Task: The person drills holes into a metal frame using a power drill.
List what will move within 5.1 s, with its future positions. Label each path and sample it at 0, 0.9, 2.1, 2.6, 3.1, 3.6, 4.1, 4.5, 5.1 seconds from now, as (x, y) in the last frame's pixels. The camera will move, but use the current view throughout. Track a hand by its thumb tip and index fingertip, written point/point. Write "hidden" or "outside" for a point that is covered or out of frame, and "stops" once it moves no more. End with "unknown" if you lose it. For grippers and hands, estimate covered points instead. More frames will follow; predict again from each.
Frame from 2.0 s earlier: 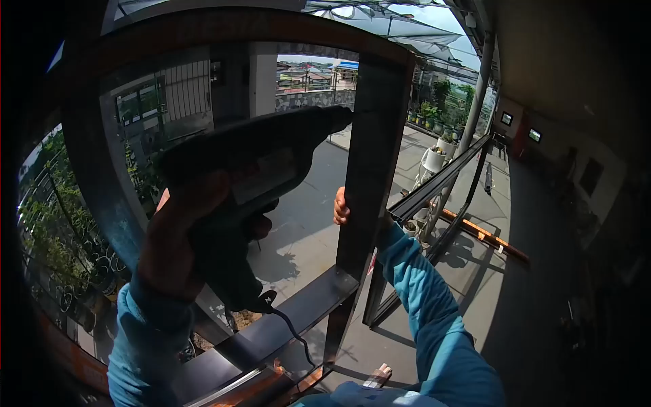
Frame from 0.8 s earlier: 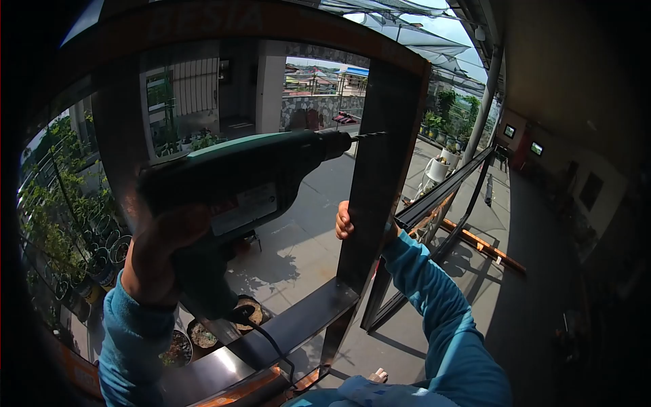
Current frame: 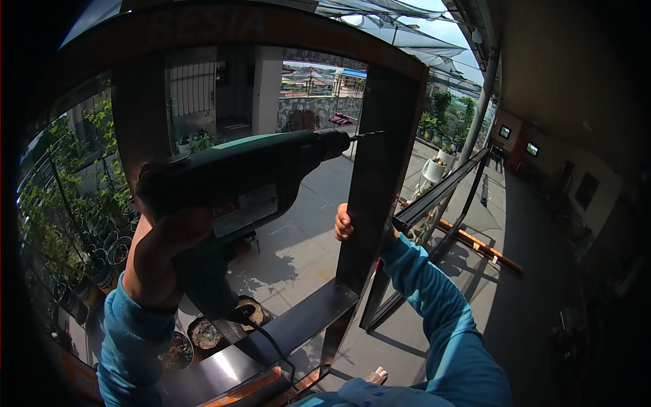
green corded power drill: (226, 198) (244, 182) (254, 214) (254, 211) (258, 194) (249, 196) (262, 193) (269, 199) (271, 197)
metal drill bit: (370, 134) (377, 128) (392, 143) (384, 140) (373, 133) (383, 132) stops
left hand: (196, 218)/(224, 183) (219, 172)/(240, 172) (249, 200)/(269, 197) (265, 207)/(274, 184) (272, 201)/(278, 171) (256, 202)/(261, 177) (257, 197)/(271, 184) (265, 192)/(278, 184) (271, 190)/(284, 185)
right hand: (361, 207)/(350, 222) (368, 209)/(359, 222) (375, 211)/(364, 224) unknown

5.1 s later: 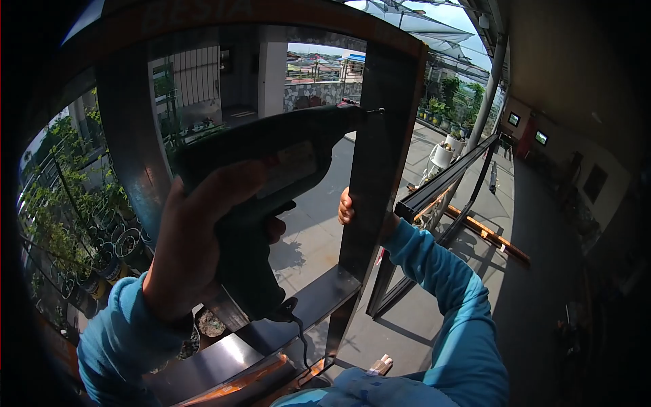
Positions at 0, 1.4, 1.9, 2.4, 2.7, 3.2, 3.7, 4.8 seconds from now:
green corded power drill: (256, 178) (266, 185) (269, 187) (284, 177) (191, 209) (191, 327) (289, 393) (310, 379)
metal drill bit: (375, 111) (383, 116) (384, 116) (350, 114) (338, 114) (323, 328) (321, 375) (326, 359)
left hand: (253, 170)/(273, 166) (260, 156)/(288, 161) (260, 157)/(280, 164) (272, 153)/(293, 162) (110, 212)/(172, 204) (260, 352)/(258, 323) (283, 394)/(288, 391) (303, 376)/(311, 378)
right hand: (364, 198)/(349, 206) (363, 191)/(350, 205) (364, 192)/(350, 203) (357, 200)/(345, 216) (342, 195)/(328, 218) (360, 211)/(332, 211) (384, 389)/(385, 389) (331, 341)/(324, 345)

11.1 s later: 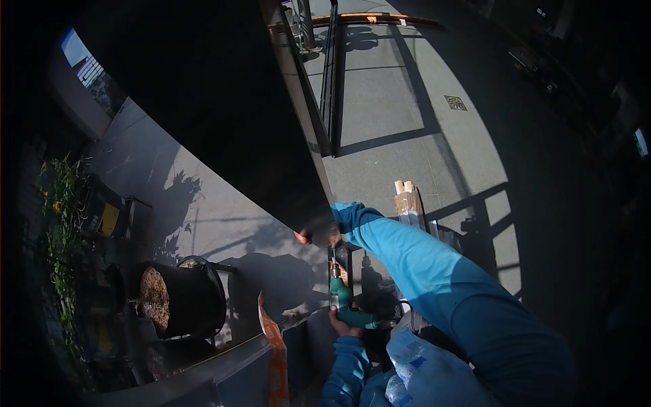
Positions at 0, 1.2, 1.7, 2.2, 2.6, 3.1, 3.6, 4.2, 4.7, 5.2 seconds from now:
green corded power drill: (343, 302) (342, 301) (341, 289) (350, 315) (394, 338) hidden hidden hidden (598, 62) (580, 52)
metal drill bit: (334, 252) (333, 251) hidden hidden hidden hidden hidden hidden (589, 47) (572, 41)
left hand: (331, 308)/(347, 300) (330, 306)/(346, 299) (329, 297)/(346, 291) (337, 314)/(353, 303) (401, 348)/(402, 339) unknown

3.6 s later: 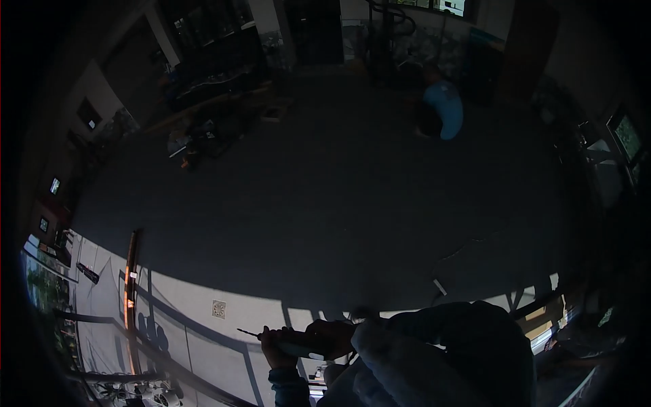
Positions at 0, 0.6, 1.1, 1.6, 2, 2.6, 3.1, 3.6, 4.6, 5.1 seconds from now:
green corded power drill: (303, 344) (195, 223) (176, 162) (171, 133) (184, 125) (203, 143) (201, 142) (196, 138) (199, 145) (197, 145)
metal drill bit: (247, 333) (167, 206) (161, 154) (160, 134) (176, 127) (200, 143) (198, 142) (193, 137) (195, 144) (190, 145)
small metal chuck key: hidden hidden hidden hidden hidden hidden (230, 149) (194, 134) hidden hidden
left hand: (263, 329)/(274, 336) (173, 203)/(177, 207) (169, 152)/(170, 154) (167, 127)/(167, 129) (183, 125)/(183, 126) (204, 142)/(204, 142) (202, 141)/(202, 142) (196, 137)/(197, 137) (199, 143)/(199, 144) (194, 145)/(196, 145)
right hand: (321, 359)/(307, 336) (210, 240)/(209, 227) (181, 171)/(182, 165) (178, 139)/(176, 134) (207, 140)/(208, 140) (230, 150)/(229, 149) (229, 150)/(230, 149) (195, 133)/(195, 133) (193, 140)/(194, 141) (195, 140)/(196, 140)

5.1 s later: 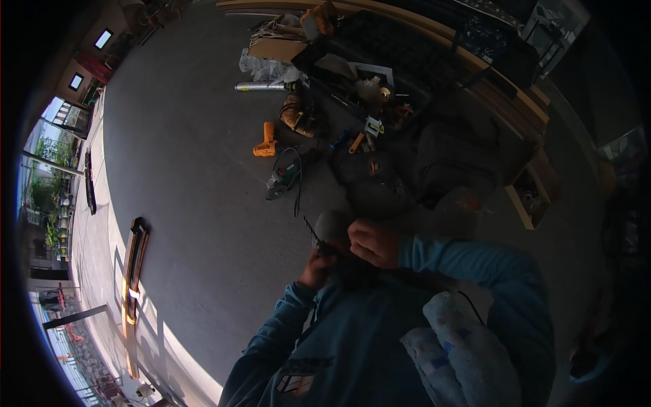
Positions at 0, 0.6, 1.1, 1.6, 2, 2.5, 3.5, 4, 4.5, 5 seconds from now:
green corded power drill: (348, 270) (355, 272) (364, 273) (361, 275) (363, 273) (360, 270) (342, 250) (328, 191) (377, 235) (377, 233)
metal drill bit: (310, 228) (336, 232) (344, 235) (339, 231) (343, 234) (333, 225) (365, 176) hidden hidden hidden
orange power drill: (265, 142) (265, 142) (265, 142) (265, 142) (265, 142) (265, 142) (265, 142) (265, 142) (265, 142) (249, 189)
left hand: (335, 259)/(341, 250) (344, 260)/(345, 251) (359, 260)/(348, 246) (347, 262)/(347, 237) (347, 265)/(354, 246) (343, 255)/(349, 245) (337, 234)/(339, 239) (321, 165)/(333, 177) (284, 153)/(287, 144) (257, 179)/(253, 177)
right hand: (355, 260)/(356, 255) (354, 248)/(355, 236) (360, 243)/(362, 236) (361, 247)/(360, 245) (358, 242)/(359, 238) (345, 231)/(352, 227) (361, 185)/(363, 189) (333, 206)/(335, 175) (387, 238)/(387, 224) (383, 241)/(385, 222)

